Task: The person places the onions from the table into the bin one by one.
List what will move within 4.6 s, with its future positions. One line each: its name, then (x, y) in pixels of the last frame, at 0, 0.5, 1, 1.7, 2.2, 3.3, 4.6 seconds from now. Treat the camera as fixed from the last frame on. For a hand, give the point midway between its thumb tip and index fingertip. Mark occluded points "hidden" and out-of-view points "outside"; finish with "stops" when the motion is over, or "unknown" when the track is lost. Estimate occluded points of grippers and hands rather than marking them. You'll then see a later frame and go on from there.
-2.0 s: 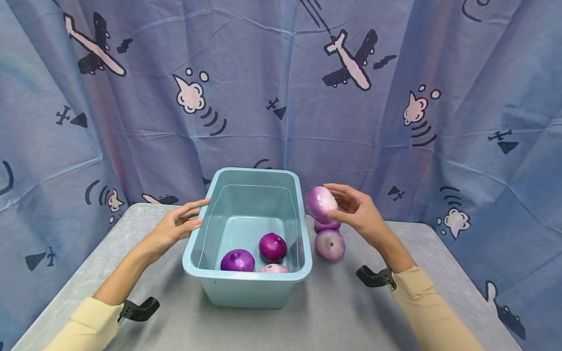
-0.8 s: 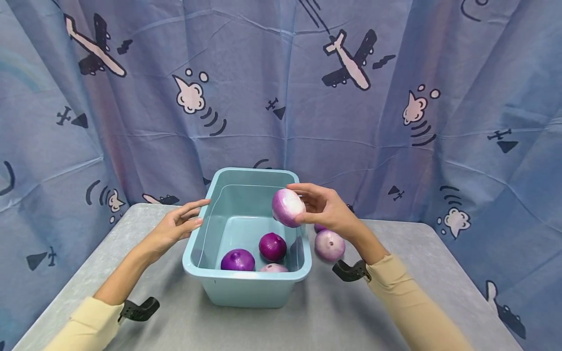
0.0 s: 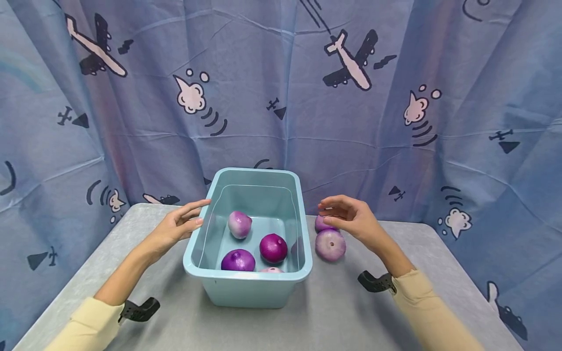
large pale purple onion: (330, 245) (330, 245) (330, 245) (330, 245) (331, 244) (334, 241) (341, 225)
right hand: (332, 213) (349, 226) (355, 233) (349, 241) (342, 242) (346, 238) (353, 222)

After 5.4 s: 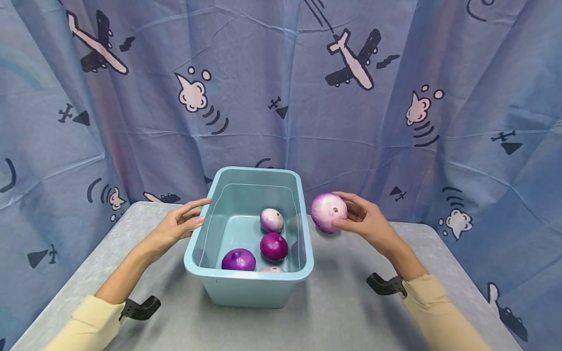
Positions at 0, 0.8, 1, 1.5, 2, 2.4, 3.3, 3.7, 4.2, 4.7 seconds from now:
large pale purple onion: (329, 212) (309, 200) (300, 202) (236, 268) stops
right hand: (342, 209) (322, 198) (314, 199) (305, 203) (324, 210) (339, 215) (355, 218) (348, 216) (340, 218) (340, 220)

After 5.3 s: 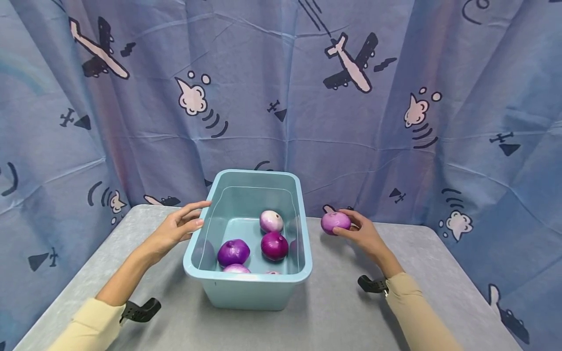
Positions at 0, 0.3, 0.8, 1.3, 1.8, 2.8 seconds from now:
light purple onion: (335, 222) (335, 220) (335, 216) (336, 208) (328, 200) (286, 204)
right hand: (345, 220) (346, 219) (347, 215) (348, 207) (339, 199) (299, 201)

